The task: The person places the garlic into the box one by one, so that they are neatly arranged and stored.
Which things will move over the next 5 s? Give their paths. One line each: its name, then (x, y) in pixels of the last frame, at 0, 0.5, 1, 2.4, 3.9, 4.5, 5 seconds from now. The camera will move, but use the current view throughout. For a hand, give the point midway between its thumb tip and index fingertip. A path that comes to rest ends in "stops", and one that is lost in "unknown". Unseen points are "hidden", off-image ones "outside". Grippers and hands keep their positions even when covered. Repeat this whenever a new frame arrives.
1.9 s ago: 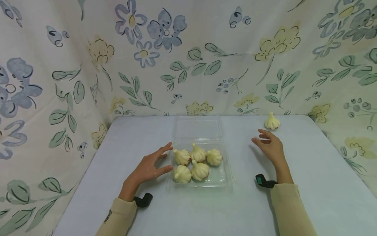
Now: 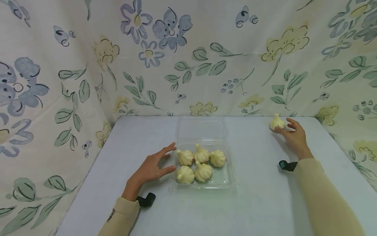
white garlic bulb: (277, 124) (277, 123) (277, 123) (273, 127) (251, 133) (245, 137) (239, 142)
right hand: (283, 123) (279, 121) (278, 122) (273, 125) (252, 135) (246, 140) (241, 144)

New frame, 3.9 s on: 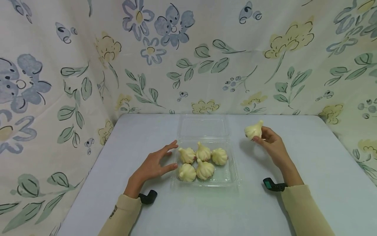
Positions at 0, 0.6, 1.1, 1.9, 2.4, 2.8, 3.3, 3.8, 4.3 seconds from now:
white garlic bulb: (254, 132) (247, 136) (241, 140) (232, 148) (227, 155) (226, 160) (225, 166) (224, 168) (224, 170)
right hand: (254, 133) (248, 138) (243, 142) (233, 151) (228, 157) (228, 162) (226, 169) (225, 171) (224, 172)

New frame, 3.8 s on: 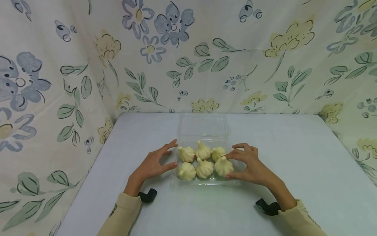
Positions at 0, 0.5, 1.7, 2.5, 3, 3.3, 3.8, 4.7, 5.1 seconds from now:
right hand: (225, 170) (224, 171) (221, 172) (222, 172) (223, 167) (227, 154) (234, 138) (227, 130) (226, 126)

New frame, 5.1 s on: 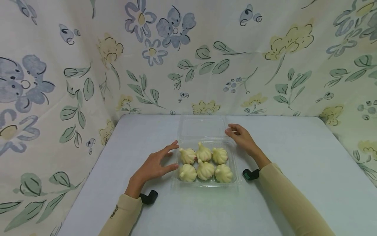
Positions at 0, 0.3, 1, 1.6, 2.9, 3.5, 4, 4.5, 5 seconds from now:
right hand: (227, 128) (227, 128) (227, 126) (229, 125) (234, 135) (236, 141) (237, 149) (238, 152) (238, 153)

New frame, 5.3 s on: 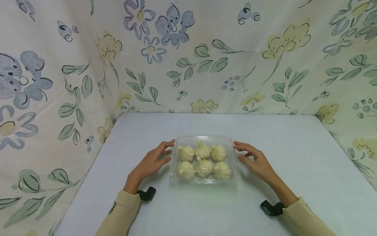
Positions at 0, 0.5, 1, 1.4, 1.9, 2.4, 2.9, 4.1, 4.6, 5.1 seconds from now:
clear plastic clamshell box: (204, 160) (204, 160) (204, 160) (204, 160) (204, 159) (205, 155) (206, 147) (209, 143) stops
left hand: (172, 152) (172, 159) (173, 167) (169, 178) (171, 177) (173, 170) (177, 158) (179, 157) stops
right hand: (235, 152) (236, 156) (236, 162) (236, 166) (235, 170) (234, 164) (234, 158) (237, 156) stops

